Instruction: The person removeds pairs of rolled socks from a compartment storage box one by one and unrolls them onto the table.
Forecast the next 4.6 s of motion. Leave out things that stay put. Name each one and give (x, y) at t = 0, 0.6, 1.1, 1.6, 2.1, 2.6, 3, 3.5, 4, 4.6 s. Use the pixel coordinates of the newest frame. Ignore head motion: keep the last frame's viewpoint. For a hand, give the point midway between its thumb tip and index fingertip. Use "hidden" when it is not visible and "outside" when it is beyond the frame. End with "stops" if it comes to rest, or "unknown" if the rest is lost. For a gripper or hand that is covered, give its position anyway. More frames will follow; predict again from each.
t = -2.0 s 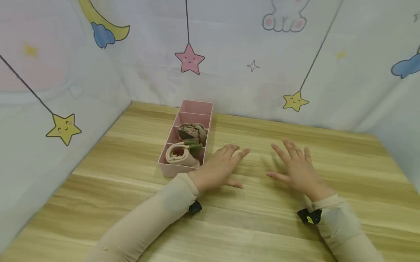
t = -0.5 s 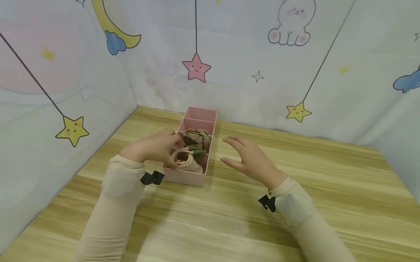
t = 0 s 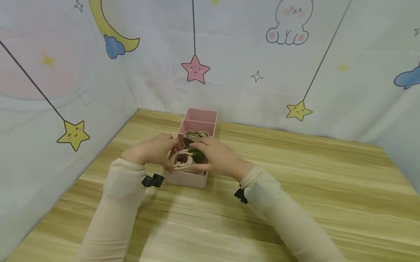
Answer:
cream striped sock with green toe: (185, 160) (184, 159) (187, 156) (194, 150) (214, 151) (232, 164) (234, 174) (242, 171) (248, 175) (247, 180)
cream striped sock with green toe: (185, 160) (184, 159) (187, 156) (194, 150) (214, 151) (232, 164) (234, 174) (242, 171) (248, 175) (247, 177)
left hand: (174, 161) (175, 161) (176, 160) (180, 155) (184, 154) (202, 149) (217, 158) (234, 175) (236, 176) (236, 171)
right hand: (187, 156) (182, 160) (186, 155) (192, 145) (212, 147) (229, 158) (233, 166) (242, 162) (249, 164) (249, 169)

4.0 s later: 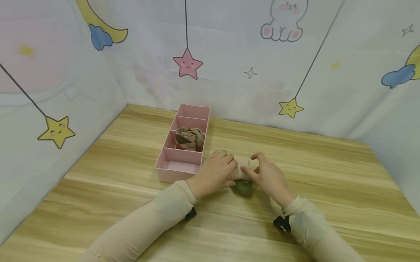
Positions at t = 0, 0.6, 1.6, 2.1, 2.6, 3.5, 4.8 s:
cream striped sock with green toe: (242, 173) (240, 177) (237, 172) (235, 176) (236, 176) (235, 174) (233, 174)
cream striped sock with green toe: (242, 173) (240, 175) (237, 167) (235, 167) (235, 165) hidden hidden
left hand: (229, 174) (230, 169) (224, 179) (224, 189) (226, 191) (225, 192) (224, 196)
right hand: (243, 162) (242, 166) (238, 167) (235, 169) (236, 165) (235, 158) (233, 157)

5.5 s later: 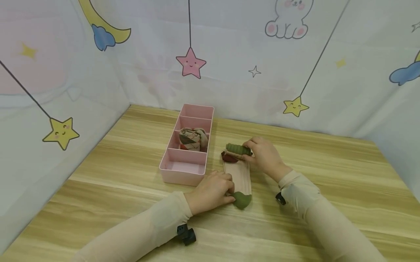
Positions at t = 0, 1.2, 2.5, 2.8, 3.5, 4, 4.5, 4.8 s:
right hand: (239, 151) (239, 145) (239, 146) (240, 143) (241, 137) (243, 138) (239, 138) (239, 137)

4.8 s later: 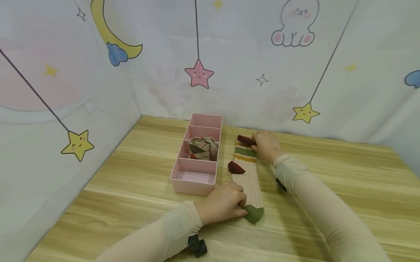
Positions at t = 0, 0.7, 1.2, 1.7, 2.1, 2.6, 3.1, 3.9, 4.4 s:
cream striped sock with green toe: (246, 175) (244, 171) (244, 170) (245, 170) (246, 170) (246, 170) (248, 170) (262, 164) (280, 170)
left hand: (239, 209) (239, 209) (239, 210) (238, 210) (238, 210) (239, 208) (238, 205) (249, 199) (266, 202)
right hand: (248, 145) (248, 140) (249, 135) (248, 135) (247, 134) (247, 137) (247, 134) (256, 126) (271, 131)

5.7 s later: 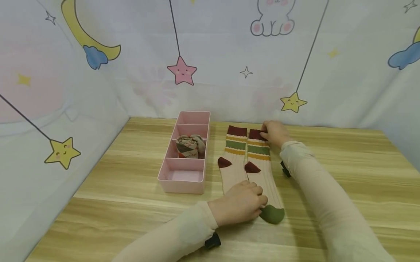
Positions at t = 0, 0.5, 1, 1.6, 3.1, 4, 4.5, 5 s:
cream striped sock with green toe: (261, 172) (258, 188) stops
rolled tan argyle socks: (190, 146) (190, 146) (190, 146) (190, 146) (189, 145) (189, 141) (194, 136) (206, 135)
left hand: (257, 205) (237, 187) (209, 168) (176, 167) (170, 168) (169, 168) (177, 160) (188, 151)
right hand: (257, 133) (260, 128) (251, 125) (216, 129) (183, 145) (184, 138) (189, 131) (202, 129)

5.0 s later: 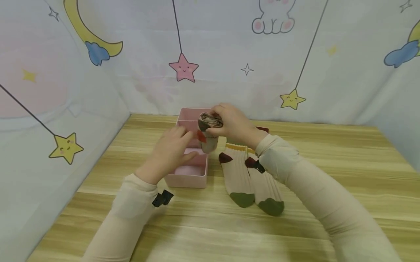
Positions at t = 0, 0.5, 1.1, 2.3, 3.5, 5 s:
rolled tan argyle socks: (209, 131) (231, 139) (256, 149) (291, 177) (299, 183) (297, 182)
left hand: (192, 147) (207, 150) (223, 160) (269, 185) (278, 176) (281, 186)
right hand: (204, 125) (228, 132) (252, 143) (288, 169) (297, 175) (291, 176)

